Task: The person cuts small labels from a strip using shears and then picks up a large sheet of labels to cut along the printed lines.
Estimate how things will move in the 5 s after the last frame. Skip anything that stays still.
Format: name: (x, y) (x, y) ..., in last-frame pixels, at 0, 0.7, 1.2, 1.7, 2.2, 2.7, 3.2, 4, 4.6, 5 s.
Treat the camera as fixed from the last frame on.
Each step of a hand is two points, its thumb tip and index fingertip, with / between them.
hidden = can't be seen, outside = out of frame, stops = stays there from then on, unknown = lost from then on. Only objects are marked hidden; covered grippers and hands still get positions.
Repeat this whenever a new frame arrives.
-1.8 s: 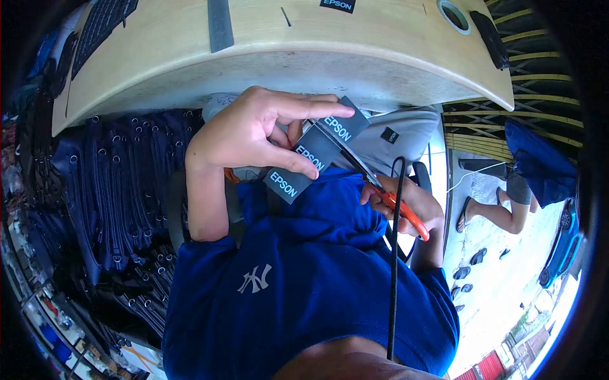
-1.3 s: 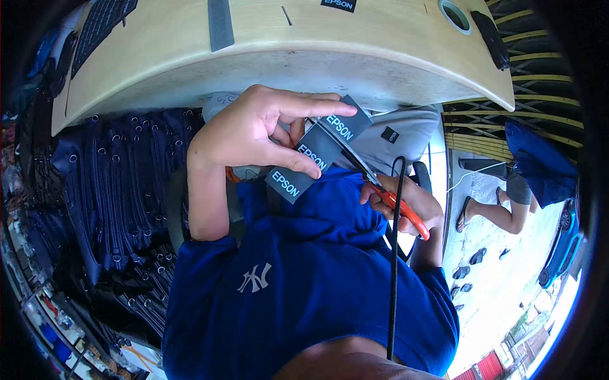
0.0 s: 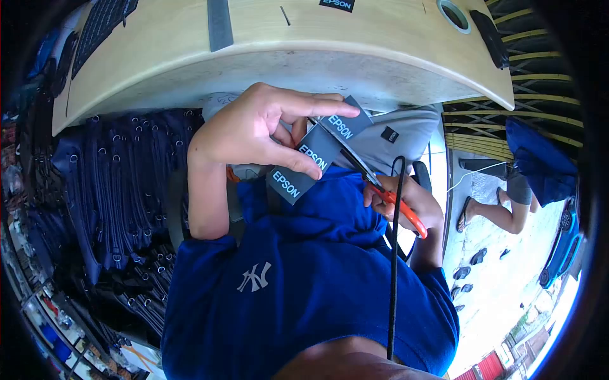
orange-handled shears: (377, 185) (372, 179) (370, 178) (368, 151) (349, 84) (357, 85) (377, 175) (365, 187) stops
small black Epson label: (346, 121) (341, 112) outside stops
small black Epson label: (319, 150) (316, 141) outside outside (292, 85) (317, 84) (300, 89) (324, 131) stops
small black Epson label: (290, 182) (288, 174) (282, 20) (237, 25) (295, 128) (306, 123) (284, 130) (305, 165) stops
left hand: (307, 174)/(347, 115) (302, 163)/(341, 104) (295, 14)/outside (243, 0)/outside (306, 103)/(297, 47) (302, 120)/(298, 79) (281, 133)/(281, 69) (300, 172)/(324, 115) (296, 175)/(319, 115) (300, 172)/(322, 112)
right hand: (375, 216)/(373, 204) (367, 205)/(378, 201) (372, 219)/(369, 201) (360, 199)/(346, 162) (312, 123)/(327, 92) (316, 121)/(327, 91) (390, 226)/(363, 187) (384, 236)/(356, 203) (382, 236)/(355, 201) (373, 224)/(358, 205)

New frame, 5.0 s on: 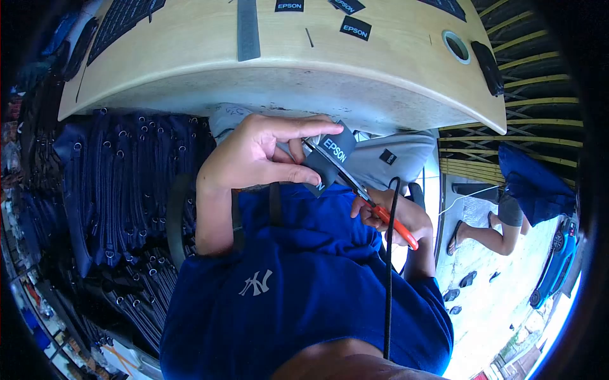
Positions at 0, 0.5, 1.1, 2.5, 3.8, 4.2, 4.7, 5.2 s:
orange-handled shears: (367, 199) (367, 197) (366, 195) (372, 171) (393, 171) (384, 165) (375, 166) (380, 151)
left hand: (312, 181)/(337, 128) (309, 180)/(335, 131) (308, 180)/(333, 129) (331, 21)/(325, 2) outside outside outside (372, 29)/outside
right hand: (373, 233)/(358, 217) (369, 227)/(364, 221) (365, 223)/(371, 221) (375, 210)/(360, 193) (388, 191)/(399, 182) (380, 187)/(393, 170) (378, 197)/(384, 170) (384, 184)/(388, 145)

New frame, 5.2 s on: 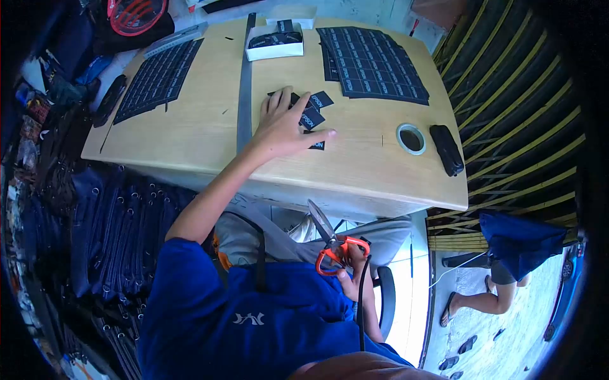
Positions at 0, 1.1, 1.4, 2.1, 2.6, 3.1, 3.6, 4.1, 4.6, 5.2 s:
orange-handled shears: (334, 244) (346, 259) (350, 257) (341, 254) (344, 243) (338, 251) (334, 256) (334, 250) hidden hidden
small black Epson label: (321, 100) (321, 100) (321, 100) (288, 27) hidden hidden hidden hidden hidden hidden
large black sheet of Epson labels: (375, 63) (375, 63) (375, 63) (375, 63) (375, 63) (377, 60) (374, 49) (378, 57) (379, 62) (378, 63)
left hand: (329, 140)/(306, 91) (281, 19)/(273, 19) (296, 25)/(290, 11) (289, 42)/(294, 32) (381, 100)/(378, 75) (377, 89)/(376, 84) (360, 55)/(360, 55) (376, 85)/(380, 67) (375, 89)/(374, 84) (381, 96)/(376, 90)
right hand: (335, 271)/(343, 239) (343, 283)/(355, 256) (347, 280)/(359, 257) (339, 278)/(351, 253) (364, 291)/(357, 247) (357, 299)/(348, 251) (353, 300)/(342, 256) (347, 295)/(344, 253) unknown

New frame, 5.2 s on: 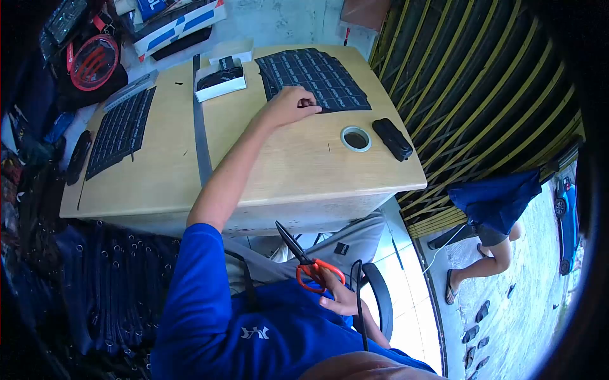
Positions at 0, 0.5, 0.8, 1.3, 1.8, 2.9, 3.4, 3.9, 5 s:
orange-handled shears: hidden hidden hidden hidden (300, 262) (292, 253) (273, 212) (303, 229) (311, 229)
large black sheet of Epson labels: (313, 79) (310, 76) (310, 76) (309, 62) (256, 120) (234, 182) (202, 226) (104, 213) (217, 151)
left hand: (319, 108)/(314, 104) (310, 104)/(308, 100) (310, 104)/(303, 102) (302, 71)/(302, 69) (198, 142)/(203, 138) (210, 234)/(208, 232) (216, 249)/(213, 242) (49, 202)/(45, 196) (257, 209)/(247, 169)

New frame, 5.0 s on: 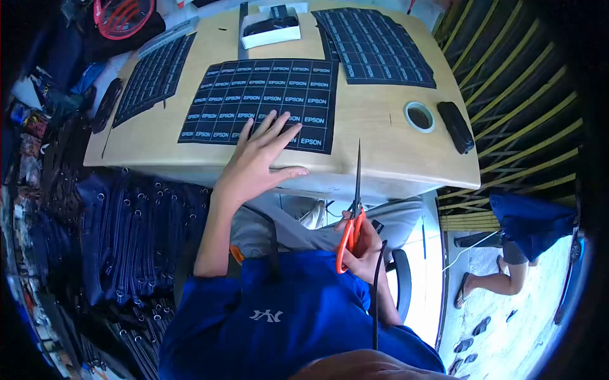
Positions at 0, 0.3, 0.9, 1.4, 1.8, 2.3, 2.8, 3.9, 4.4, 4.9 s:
orange-handled shears: (357, 207) (361, 217) (352, 220) (356, 243) (350, 249) (352, 243) stops
large black sheet of Epson labels: (264, 103) (266, 122) (268, 131) (276, 136) (286, 148) (290, 154) (289, 155) (288, 154) (289, 155) (292, 160)
left hand: (302, 175)/(296, 128) (314, 190)/(310, 151) (311, 170)/(320, 185) (327, 182)/(333, 189) (341, 198)/(343, 195) (344, 203)/(347, 201) (344, 203)/(346, 201) (343, 203)/(344, 198) (341, 197)/(337, 190) (345, 206)/(340, 197)
right hand: (337, 249)/(347, 218) (336, 248)/(343, 222) (336, 244)/(350, 230) (344, 277)/(341, 252) (344, 284)/(333, 260) (349, 267)/(332, 254) (346, 265)/(332, 256) (339, 262)/(336, 269) (342, 271)/(335, 268) (350, 271)/(334, 265)

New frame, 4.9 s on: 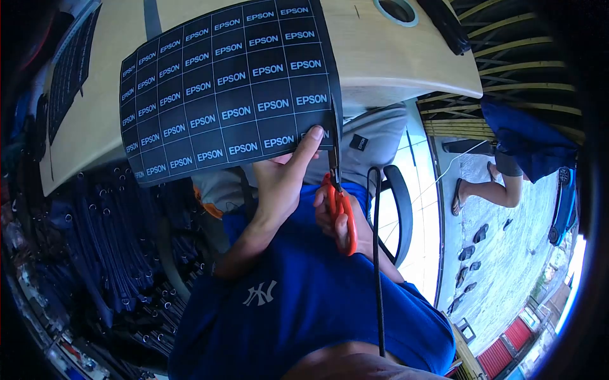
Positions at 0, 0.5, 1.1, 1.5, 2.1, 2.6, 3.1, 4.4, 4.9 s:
large black sheet of Epson labels: (227, 91) (229, 92) (226, 94) (232, 96) (237, 100) (237, 99) (236, 98) (235, 109) (233, 110)
left hand: (315, 133)/(306, 122) (316, 137)/(308, 126) (315, 133)/(309, 122) (310, 132)/(304, 121) (316, 143)/(311, 134) unknown
right hand: (341, 219)/(320, 206) (333, 203)/(316, 208) (327, 201)/(318, 212) (338, 213)/(315, 202) (338, 199)/(316, 198) (337, 199)/(318, 205) (335, 205)/(312, 202) (321, 194)/(326, 206) (334, 198)/(319, 198)

